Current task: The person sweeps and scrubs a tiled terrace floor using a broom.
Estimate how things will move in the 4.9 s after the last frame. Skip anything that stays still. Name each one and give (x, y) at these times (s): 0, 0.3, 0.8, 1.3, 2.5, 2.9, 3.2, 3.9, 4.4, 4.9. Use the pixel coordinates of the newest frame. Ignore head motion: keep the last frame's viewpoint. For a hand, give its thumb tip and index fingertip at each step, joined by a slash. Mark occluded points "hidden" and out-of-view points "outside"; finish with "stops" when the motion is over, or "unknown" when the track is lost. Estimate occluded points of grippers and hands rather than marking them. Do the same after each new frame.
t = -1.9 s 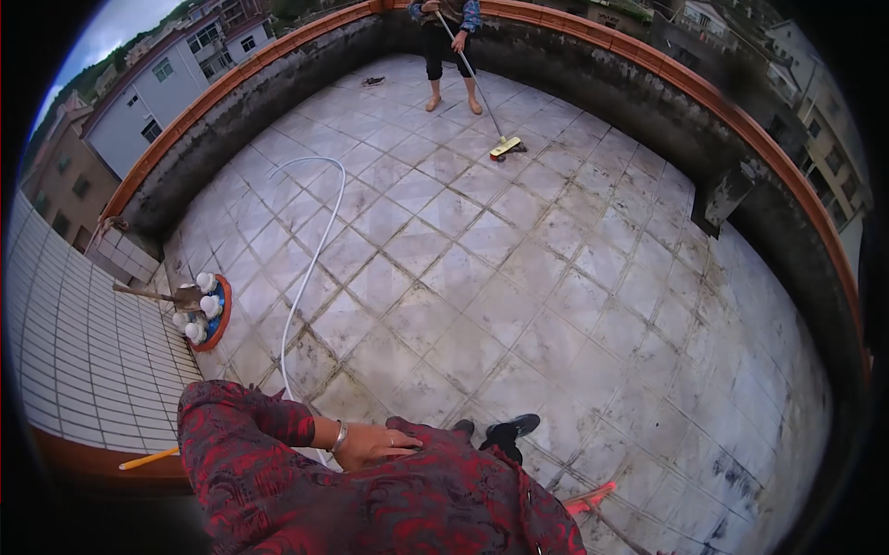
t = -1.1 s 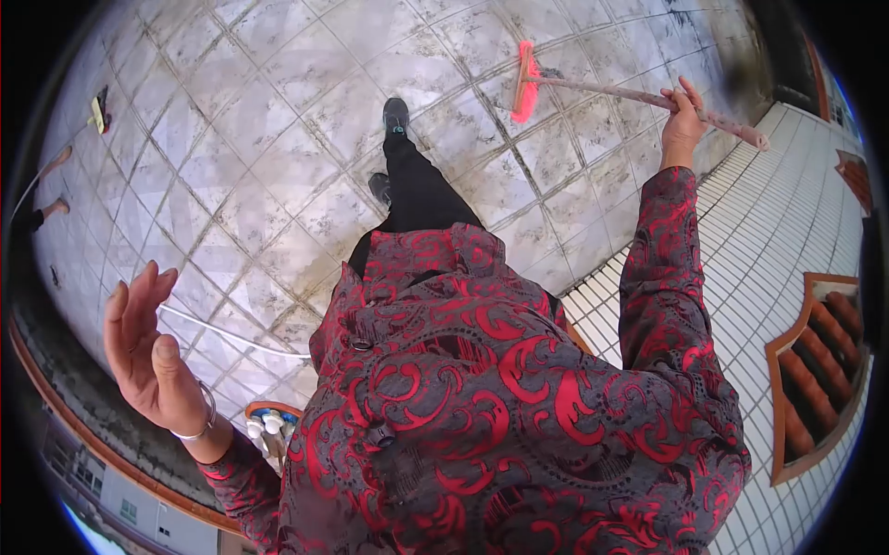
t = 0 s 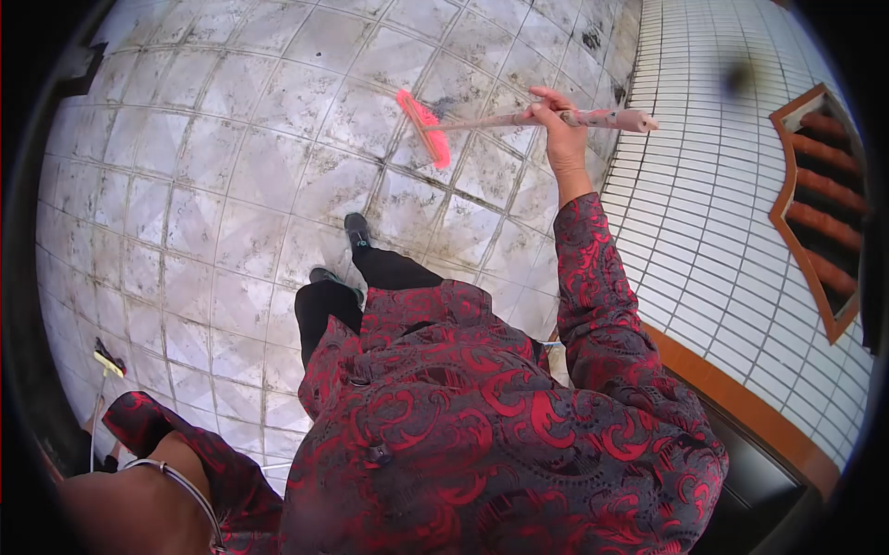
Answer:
red-handled broom with pink bristles: (500, 121) (427, 137) (297, 145) (266, 125) (421, 132) (379, 101) (428, 169) (275, 126) (192, 159) (131, 207)
left hand: outside/(113, 480) (298, 406)/(275, 195) (234, 239)/(242, 223) (112, 329)/(114, 313) (370, 172)/(362, 176) (306, 140)/(301, 157) (389, 201)/(373, 203) (133, 187)/(131, 205) (91, 273)/(95, 286) (72, 328)/(81, 337)
right hand: (532, 105)/(530, 90) (423, 156)/(418, 142) (273, 189)/(278, 183) (205, 201)/(210, 198) (364, 155)/(369, 156) (309, 136)/(319, 137) (366, 188)/(372, 188) (206, 182)/(219, 186) (173, 230)/(176, 227) (136, 279)/(135, 275)

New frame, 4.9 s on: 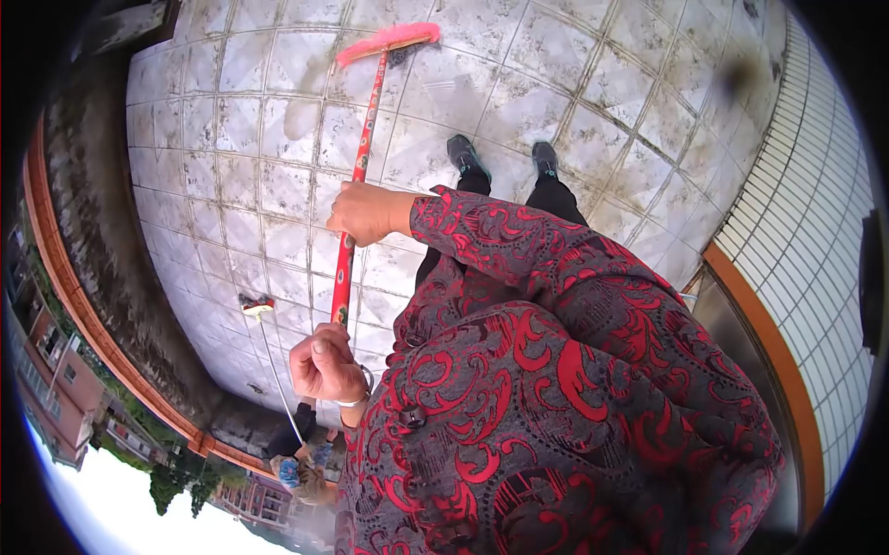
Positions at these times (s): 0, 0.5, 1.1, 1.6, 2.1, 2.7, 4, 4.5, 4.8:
red-handled broom with pink bristles: (363, 158) (409, 77) outside outside (717, 29) (753, 55) outside outside outside
left hand: (315, 340)/(327, 345) (345, 230)/(354, 241) outside (756, 9)/(751, 7) (709, 14)/(698, 30) (741, 49)/(745, 57) outside outside outside
right hand: (357, 235)/(356, 230) (379, 155)/(388, 149) outside outside/(677, 1) (665, 23)/(676, 32) (709, 41)/(713, 47) outside outside outside

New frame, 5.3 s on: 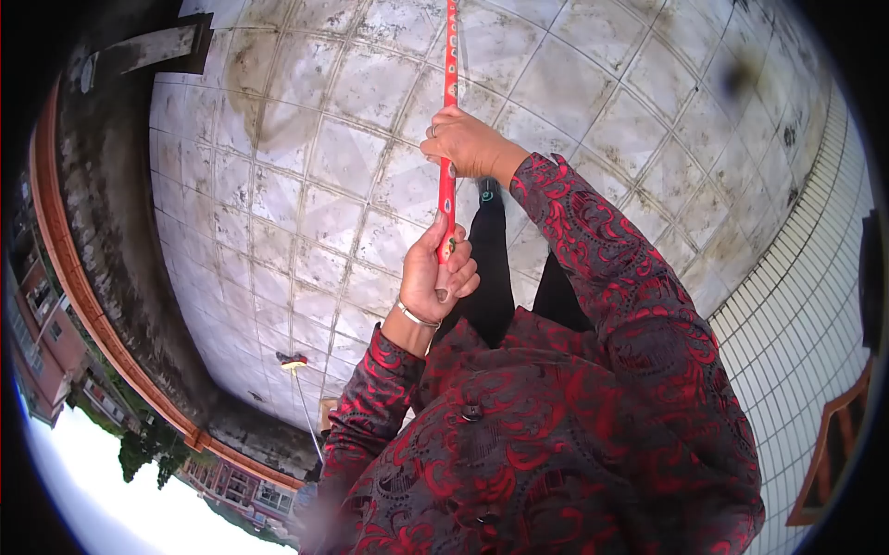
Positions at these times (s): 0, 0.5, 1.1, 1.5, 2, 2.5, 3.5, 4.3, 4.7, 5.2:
red-handled broom with pink bristles: (451, 80) (388, 205) (417, 144) (332, 176) (384, 97) (530, 68) (744, 127) (757, 163) (781, 241) (779, 184)
left hand: (434, 221)/(456, 241) (385, 359)/(405, 377) (405, 295)/(427, 313) (378, 276)/(405, 293) (385, 226)/(406, 246) (526, 204)/(548, 238) (735, 204)/(736, 236) (751, 239)/(750, 262) (776, 249)/(773, 262) (789, 216)/(790, 241)
right hand: (440, 166)/(440, 163) (388, 301)/(390, 297) (416, 233)/(416, 228) (374, 237)/(371, 235) (396, 173)/(395, 171) (512, 155)/(513, 151) (707, 159)/(713, 162) (731, 189)/(735, 191) (755, 225)/(756, 226) (759, 180)/(762, 185)

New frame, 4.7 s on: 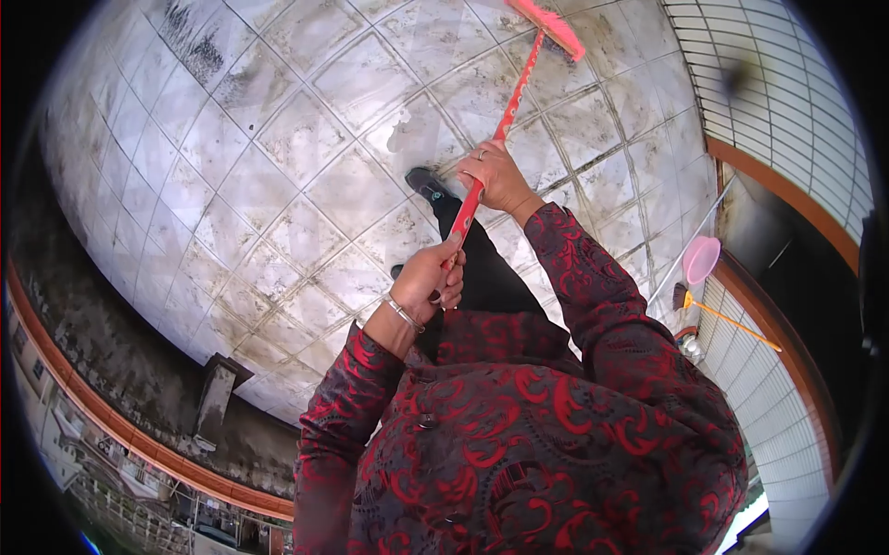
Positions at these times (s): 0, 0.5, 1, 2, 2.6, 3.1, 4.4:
red-handled broom with pink bristles: (503, 128) (382, 153) (341, 156) (378, 92) outside outside outside
left hand: (452, 236)/(458, 263) (342, 326)/(365, 343) (320, 302)/(345, 315) (313, 242)/(329, 262) (377, 36)/(391, 51) outside/(469, 5) outside
right hand: (458, 180)/(463, 176) (351, 255)/(357, 248) (336, 234)/(339, 228) (327, 179)/(338, 173) (409, 41)/(418, 38) outside outside

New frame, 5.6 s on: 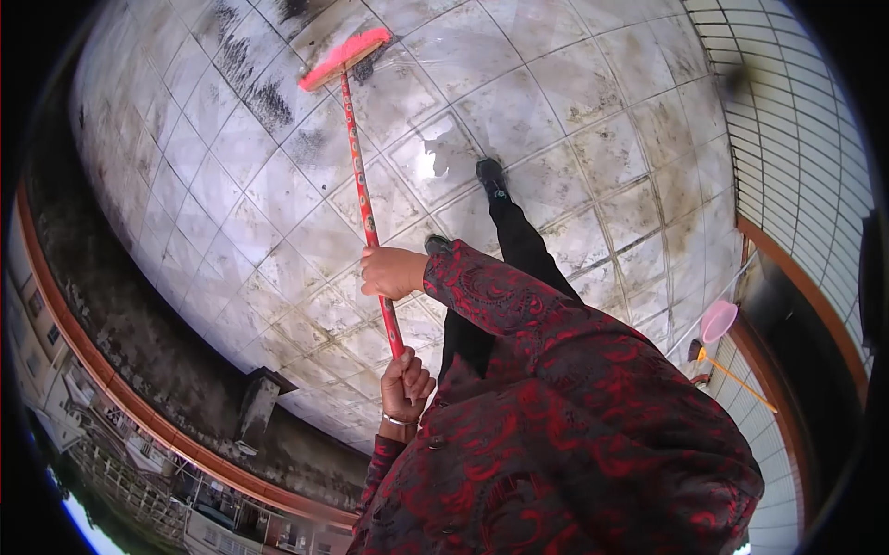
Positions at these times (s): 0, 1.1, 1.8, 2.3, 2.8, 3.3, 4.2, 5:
red-handled broom with pink bristles: (364, 201) (333, 328) (370, 342) (373, 314) (571, 196) (654, 178) (585, 25) outside
left hand: (406, 352)/(409, 360) (411, 425)/(408, 425) (420, 451)/(419, 448) (423, 433)/(424, 429) (519, 309)/(517, 329) (604, 216)/(599, 226) (476, 81)/(465, 83) outside
right hand: (383, 287)/(386, 286) (377, 382)/(378, 379) (400, 399)/(399, 398) (398, 380)/(396, 377) (518, 241)/(522, 235) (593, 185)/(596, 179) (485, 60)/(499, 62) outside

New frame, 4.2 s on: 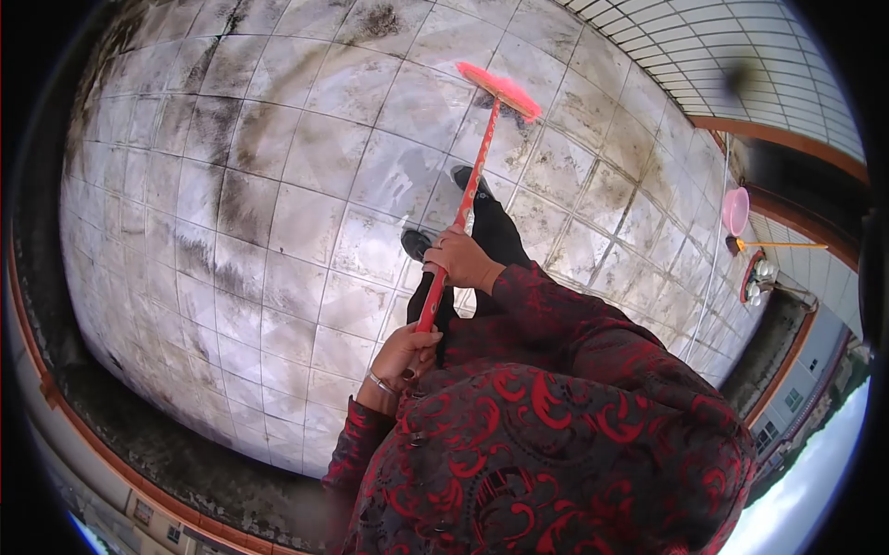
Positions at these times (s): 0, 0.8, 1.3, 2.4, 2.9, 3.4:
red-handled broom with pink bristles: (468, 198) (486, 39) (612, 69) (508, 24) (383, 122) (402, 171)
left hand: (439, 332)/(435, 334) (474, 117)/(484, 123) (580, 89)/(573, 90) (507, 97)/(502, 103) (401, 258)/(409, 258) (453, 314)/(450, 318)
right hand: (429, 270)/(437, 264) (454, 100)/(462, 96) (567, 93)/(570, 95) (483, 84)/(488, 77) (386, 210)/(391, 207) (416, 260)/(419, 254)

